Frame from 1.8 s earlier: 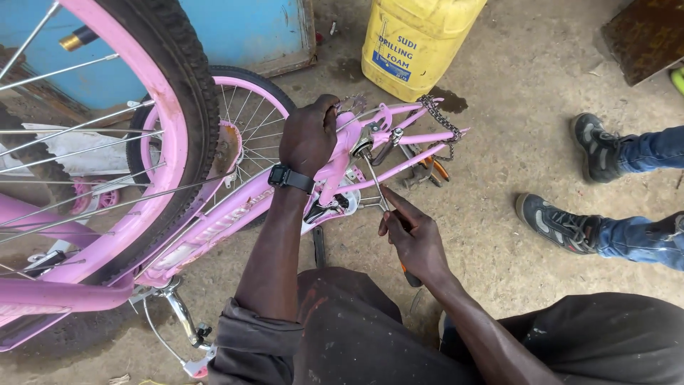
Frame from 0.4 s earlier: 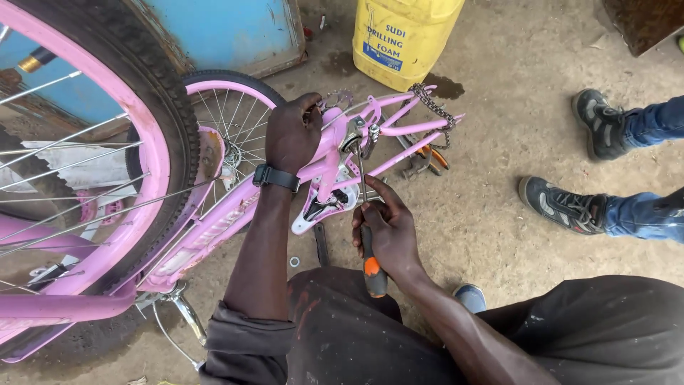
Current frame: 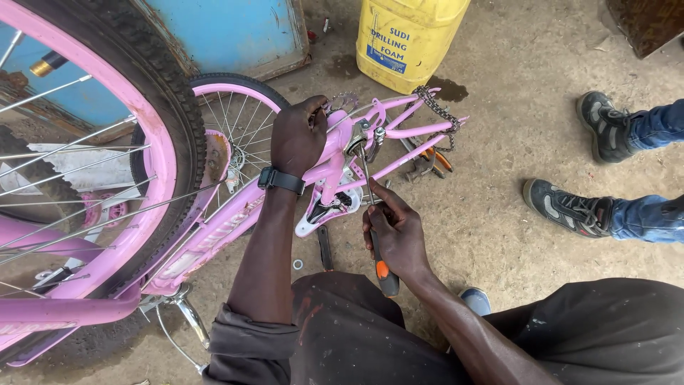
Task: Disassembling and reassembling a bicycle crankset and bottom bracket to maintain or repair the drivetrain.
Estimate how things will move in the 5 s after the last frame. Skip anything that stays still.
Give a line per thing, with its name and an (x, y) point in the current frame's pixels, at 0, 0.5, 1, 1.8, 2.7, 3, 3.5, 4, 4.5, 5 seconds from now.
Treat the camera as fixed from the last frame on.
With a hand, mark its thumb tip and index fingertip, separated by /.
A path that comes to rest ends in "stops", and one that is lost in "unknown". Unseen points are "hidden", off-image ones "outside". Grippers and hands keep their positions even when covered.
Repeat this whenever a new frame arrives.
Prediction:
screwdriver with orange and black handle: (375, 222) (387, 221) (370, 230) (378, 227) (369, 223) (392, 267) (377, 241) (373, 261) (392, 224) (411, 196)
chrome one-piece crank with chainring: (370, 152) (377, 140) (371, 154) (373, 149) (371, 149) (366, 156) (370, 157) (363, 151) (360, 158) (354, 157)
left hand: (319, 114)/(328, 104) (319, 112)/(327, 103) (322, 113)/(328, 102) (321, 111)/(329, 98) (319, 111)/(327, 99) (319, 114)/(327, 101) (325, 117)/(329, 105) (327, 117)/(319, 114) stops
right hand: (376, 209)/(368, 182) (376, 229)/(362, 210) (375, 209)/(369, 181) (372, 229)/(354, 209) (374, 204)/(366, 174) (364, 227)/(350, 201) (383, 213)/(372, 185) (361, 249)/(346, 212) (393, 200)/(380, 175) (402, 194)/(382, 170)

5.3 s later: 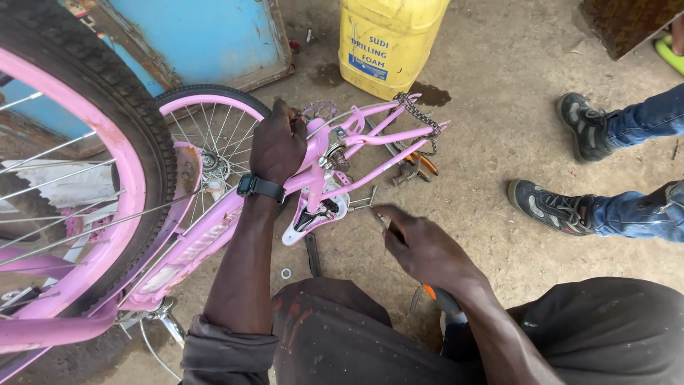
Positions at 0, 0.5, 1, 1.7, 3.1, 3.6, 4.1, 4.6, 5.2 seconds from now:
screwdriver with orange and black handle: (404, 244) (349, 235) (359, 225) (359, 229) (368, 223) (355, 236) (358, 236) (384, 215) (365, 223)
chrome one-piece crank with chainring: (337, 163) (335, 159) (339, 159) (347, 161) (352, 154) (348, 159) stops
left hand: (297, 122)/(292, 124) (296, 117)/(293, 117) (295, 119)/(287, 113) (300, 122)/(295, 114) (303, 118)/(303, 105) (305, 116)/(305, 107) (305, 115)/(311, 110) stops
right hand: (387, 229)/(370, 209) (350, 210)/(339, 189) (343, 227)/(334, 202) (354, 229)/(347, 196) (361, 227)/(352, 202) (349, 223)/(343, 193) (356, 213)/(346, 190) (374, 201)/(363, 181) (362, 197)/(348, 179)

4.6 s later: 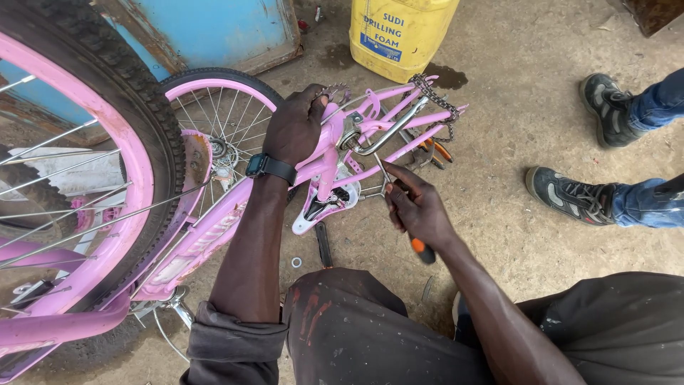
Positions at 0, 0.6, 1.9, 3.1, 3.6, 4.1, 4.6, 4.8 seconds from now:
screwdriver with orange and black handle: (403, 205) (383, 214) (382, 215) (385, 217) (388, 207) (368, 158) (446, 161) (445, 153)
left hand: (323, 101)/(330, 95) (323, 101)/(329, 96) (323, 102)/(326, 96) (324, 100)/(328, 96) (325, 99)/(329, 94) (323, 103)/(326, 96) (330, 97)/(325, 103) (315, 117)/(316, 116)
right hand: (392, 191)/(381, 170) (381, 187)/(366, 168) (379, 188)/(366, 165) (379, 180)/(362, 161) (377, 173)/(359, 158) (387, 189)/(376, 150) (442, 172)/(433, 164) (440, 161)/(430, 155)

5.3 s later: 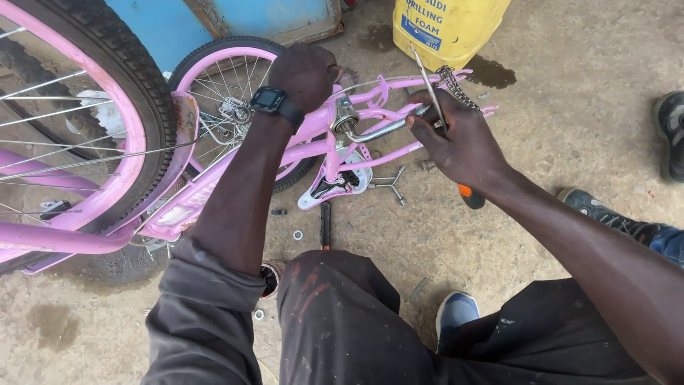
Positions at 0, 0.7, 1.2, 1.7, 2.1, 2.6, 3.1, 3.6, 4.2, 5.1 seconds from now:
screwdriver with orange and black handle: (444, 128) (403, 158) (420, 81) (385, 70) (396, 79) (449, 61) (451, 54) (457, 60) stops
chrome one-piece crank with chainring: (358, 136) (341, 152) (339, 150) (347, 160) (355, 139) (347, 155) (362, 126) (352, 162) (357, 150) (350, 157)
left hand: (334, 69)/(327, 75) (278, 52)/(267, 49) (342, 50)/(342, 59) (293, 105)/(294, 97) (368, 135)/(364, 117) (358, 194)/(345, 183) (394, 140)/(351, 111) (356, 178)/(350, 174) (425, 146)/(410, 110) (382, 188)/(369, 179)
right hand: (411, 126)/(408, 104) (384, 151)/(373, 154) (409, 66)/(400, 58) (366, 61)/(353, 50) (385, 55)/(367, 55) (436, 34)/(418, 42) (443, 29)/(421, 38) (451, 23)/(430, 34) (454, 22)/(434, 34) (456, 23)/(436, 37)

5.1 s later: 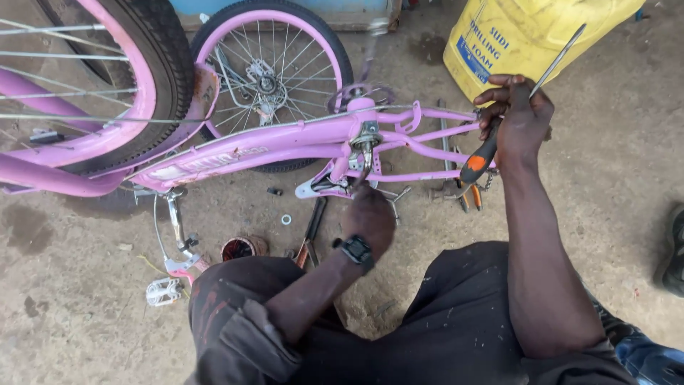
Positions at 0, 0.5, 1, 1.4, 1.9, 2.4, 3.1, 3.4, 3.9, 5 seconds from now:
screwdriver with orange and black handle: (513, 111) (508, 111) (504, 113) (495, 114) (425, 137) (425, 131) (456, 90) (467, 110) (368, 230) (355, 294)
chrome one-piece crank with chainring: (367, 163) (367, 136) (370, 165) (365, 165) (366, 161) (371, 157) (366, 160) (360, 155) (353, 162) (353, 162)
left hand: (387, 212)/(376, 197) (424, 184)/(390, 139) (357, 211)/(341, 190) (353, 173)/(334, 161) (319, 170)/(329, 174) (314, 163)/(318, 170) (307, 175)/(327, 168) (280, 168)/(293, 152) (171, 275)/(177, 257) (219, 232)/(224, 201)
right hand: (522, 75)/(495, 81) (511, 80)/(485, 84) (503, 81)/(477, 86) (487, 90)/(467, 91) (384, 139)/(389, 124) (382, 132)/(388, 125) (431, 68)/(428, 61) (459, 77)/(463, 59) (341, 235)/(349, 234) (283, 212)/(284, 202)

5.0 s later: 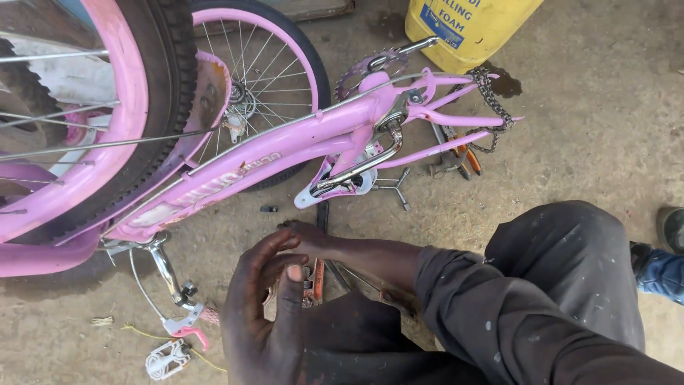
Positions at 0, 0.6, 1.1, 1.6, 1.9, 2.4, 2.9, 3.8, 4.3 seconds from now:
chrome one-piece crank with chainring: (394, 145) (394, 145) (385, 163) (385, 165) (394, 162) (417, 157) (416, 157) (413, 162) (412, 164)
small metal washer ring: hidden (337, 219) (316, 199) (386, 169) (401, 158) (404, 150) (402, 150) (404, 153) (403, 158)
left hand: (295, 272)/(285, 236) (302, 195)/(300, 189) (305, 197)/(310, 190) (323, 185)/(330, 179) (340, 189)/(349, 195) (377, 181)/(382, 162) (405, 174)/(407, 146) (397, 168)/(398, 148) (396, 168)/(398, 150)
right hand: (285, 243)/(283, 232) (342, 223)/(353, 219) (321, 207)/(327, 210) (385, 178)/(387, 180) (411, 161)/(411, 159) (412, 149)/(411, 145) (406, 152)/(412, 148) stops

